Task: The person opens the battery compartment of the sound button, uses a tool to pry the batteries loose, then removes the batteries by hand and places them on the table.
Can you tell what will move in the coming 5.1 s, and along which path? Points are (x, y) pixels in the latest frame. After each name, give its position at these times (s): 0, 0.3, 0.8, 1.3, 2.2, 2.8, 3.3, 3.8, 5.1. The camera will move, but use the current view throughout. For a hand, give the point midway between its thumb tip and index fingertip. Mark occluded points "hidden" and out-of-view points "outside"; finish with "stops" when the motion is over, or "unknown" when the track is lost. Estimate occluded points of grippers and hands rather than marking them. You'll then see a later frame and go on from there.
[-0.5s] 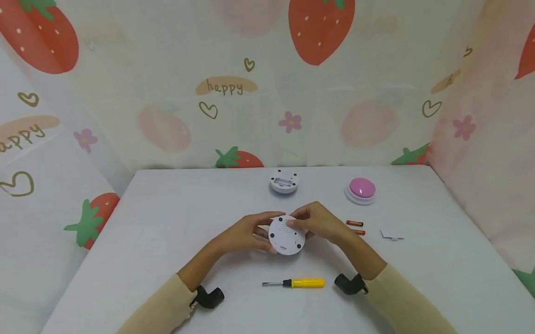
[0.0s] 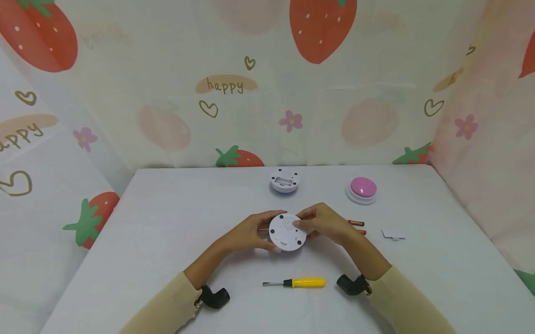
white and blue sound button: (288, 232) (286, 233) (283, 234) (282, 235) (277, 233) stops
right hand: (288, 219) (287, 219) (287, 220) (283, 218) (277, 237) (280, 241) (284, 241) (281, 240) (281, 237)

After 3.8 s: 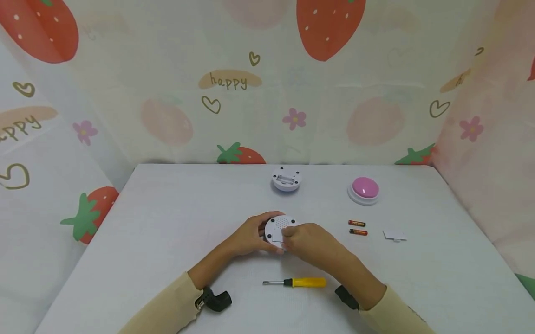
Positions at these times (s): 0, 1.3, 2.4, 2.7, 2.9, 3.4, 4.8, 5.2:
white battery cover: (278, 238) (277, 237) (284, 234) (305, 233) (319, 235) (359, 243) (392, 248) (390, 245)
right hand: (282, 240) (282, 236) (292, 235) (308, 233) (322, 234) (356, 244) (392, 248) (389, 247)

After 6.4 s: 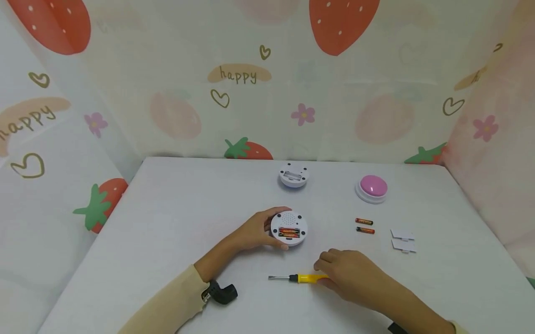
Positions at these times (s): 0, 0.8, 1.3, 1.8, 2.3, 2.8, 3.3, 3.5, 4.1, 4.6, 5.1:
yellow-handled screwdriver: (302, 278) (301, 279) (305, 259) (318, 238) (325, 222) (323, 222) (321, 224) (322, 223) stops
right hand: (311, 271) (299, 275) (300, 259) (312, 238) (318, 221) (315, 222) (314, 223) (314, 221) stops

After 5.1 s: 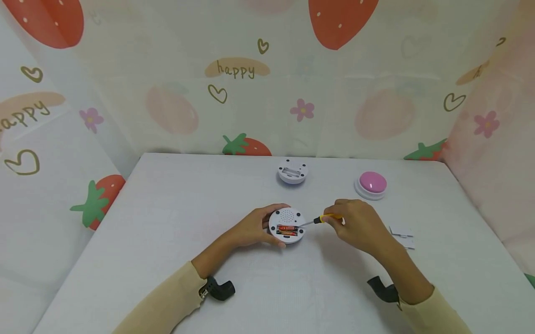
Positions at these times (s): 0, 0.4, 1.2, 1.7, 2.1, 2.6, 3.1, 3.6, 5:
yellow-handled screwdriver: (324, 219) (325, 215) (320, 224) (318, 224) stops
right hand: (316, 216) (318, 214) (313, 222) stops

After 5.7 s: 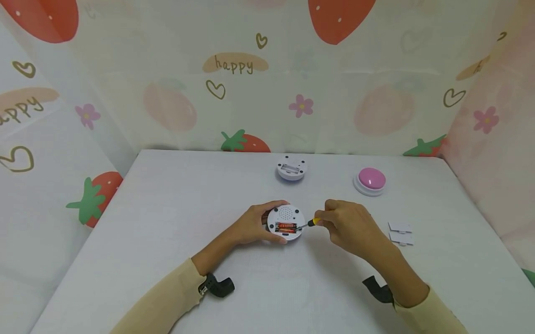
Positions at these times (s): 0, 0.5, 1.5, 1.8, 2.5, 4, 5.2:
yellow-handled screwdriver: (316, 221) (316, 221) (318, 220) (318, 221) (317, 220) (322, 221) (318, 238)
right hand: (311, 219) (311, 219) (312, 218) (312, 219) (312, 218) (316, 215) (315, 230)

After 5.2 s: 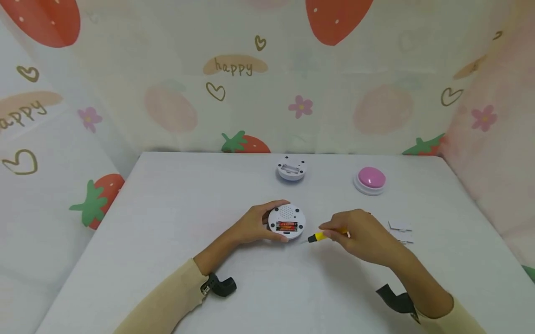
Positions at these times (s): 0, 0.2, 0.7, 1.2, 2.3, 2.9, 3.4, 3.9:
yellow-handled screwdriver: (318, 237) (312, 252) (300, 258) (302, 268) stops
right hand: (316, 229) (308, 243) (299, 251) (301, 263) (298, 217) (291, 222) stops

